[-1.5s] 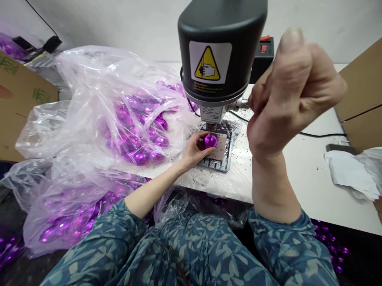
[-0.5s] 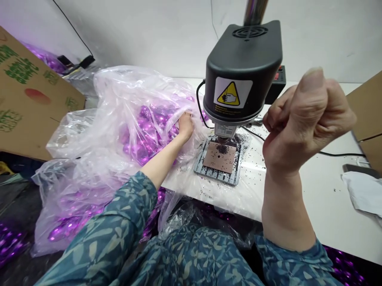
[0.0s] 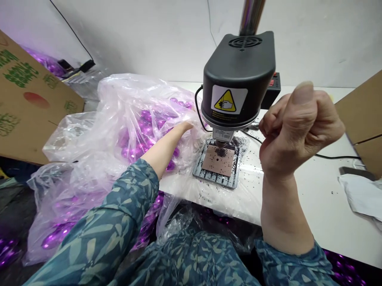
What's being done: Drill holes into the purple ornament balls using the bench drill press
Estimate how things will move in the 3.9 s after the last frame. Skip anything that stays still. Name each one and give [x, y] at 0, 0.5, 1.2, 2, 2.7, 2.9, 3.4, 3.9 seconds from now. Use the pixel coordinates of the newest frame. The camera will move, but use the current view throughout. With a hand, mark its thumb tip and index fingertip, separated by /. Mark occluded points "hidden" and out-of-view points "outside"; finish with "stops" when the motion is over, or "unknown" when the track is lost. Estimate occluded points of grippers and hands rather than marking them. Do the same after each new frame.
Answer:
drill press feed lever: [257, 126] [259, 129] [262, 133] [270, 135] [273, 136] [273, 135] [267, 133] [262, 132]
purple ornament ball: hidden hidden [209, 157] [216, 156] [215, 155] [217, 156] stops
right hand: [301, 82]/[279, 130] [296, 93]/[278, 137] [302, 98]/[279, 137] [309, 107]/[277, 137] [316, 102]/[279, 132] [310, 103]/[276, 132] [305, 93]/[279, 135] [281, 123]/[269, 157]

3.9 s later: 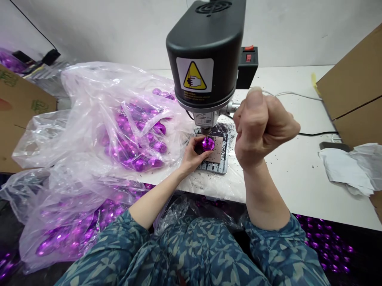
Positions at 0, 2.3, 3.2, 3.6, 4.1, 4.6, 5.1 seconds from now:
drill press feed lever: [236, 107] [228, 108] [237, 109] [237, 109] [236, 109] [235, 111] [236, 114]
right hand: [250, 93]/[246, 135] [268, 40]/[251, 100] unknown

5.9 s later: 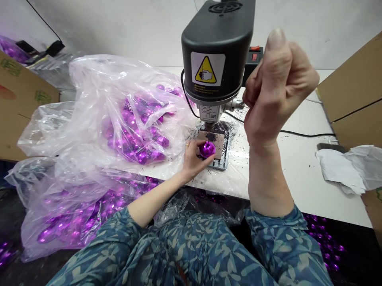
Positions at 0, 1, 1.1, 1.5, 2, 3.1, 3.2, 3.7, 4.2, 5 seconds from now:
drill press feed lever: [242, 103] [236, 99] [237, 97] [239, 100] [246, 102] [242, 103] [242, 105] [240, 110] [243, 101] [239, 97]
purple ornament ball: hidden hidden hidden [177, 131] [201, 140] [210, 140] [210, 141] [209, 140] [208, 142] hidden
left hand: [215, 157]/[207, 145] [177, 113]/[179, 111] unknown
right hand: [271, 45]/[261, 93] [280, 25]/[258, 85] [279, 24]/[258, 86] [276, 31]/[259, 87] [282, 38]/[264, 87] [256, 91]/[249, 128] [251, 105]/[247, 136] [237, 131]/[243, 149] [281, 17]/[262, 89] [280, 20]/[256, 69]

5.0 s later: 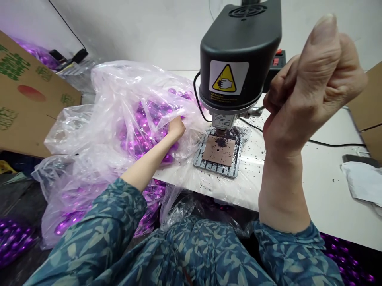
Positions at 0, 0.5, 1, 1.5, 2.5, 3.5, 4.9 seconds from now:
drill press feed lever: [261, 110] [266, 110] [268, 114] [274, 115] [261, 117] [260, 116] [255, 113]
purple ornament ball: hidden [184, 121] [209, 144] [216, 147] [220, 147] [218, 175] hidden
left hand: [180, 124]/[184, 121] [187, 120]/[187, 117] [213, 152]/[208, 138] [220, 153]/[218, 140] [223, 153]/[218, 142] [224, 181]/[219, 165] [182, 125]/[181, 123]

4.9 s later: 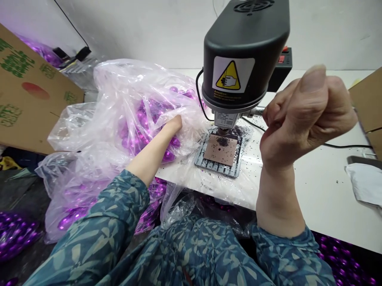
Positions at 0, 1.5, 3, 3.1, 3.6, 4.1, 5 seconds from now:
drill press feed lever: [260, 112] [268, 114] [271, 116] [270, 115] [262, 113] [266, 114] [268, 114]
purple ornament ball: hidden [221, 147] [220, 162] [226, 196] hidden hidden hidden
purple ornament ball: hidden [178, 119] [178, 119] [178, 119] [178, 119] [185, 120] [218, 144]
left hand: [184, 124]/[183, 121] [224, 156]/[221, 140] [226, 175]/[223, 160] [225, 207]/[231, 194] [190, 144]/[196, 139] [189, 122]/[189, 117] [220, 149]/[215, 136]
right hand: [316, 71]/[282, 122] [305, 94]/[277, 132] unknown

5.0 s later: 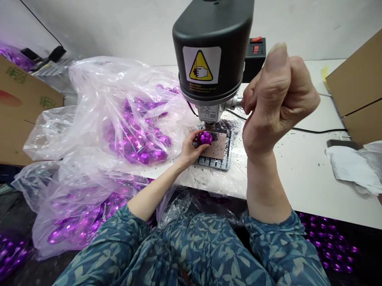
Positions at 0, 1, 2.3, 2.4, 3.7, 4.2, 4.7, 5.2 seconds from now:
drill press feed lever: [241, 102] [242, 102] [241, 111] [240, 110] [234, 97] [237, 97] [238, 101] [243, 101]
purple ornament ball: hidden hidden hidden hidden hidden [172, 118] [192, 138] [205, 140]
right hand: [274, 55]/[246, 97] [270, 64]/[237, 102] [238, 135]/[243, 152] [242, 128]/[245, 149] [277, 40]/[257, 102] [277, 42]/[262, 104] [275, 47]/[259, 104] [273, 61]/[254, 103]

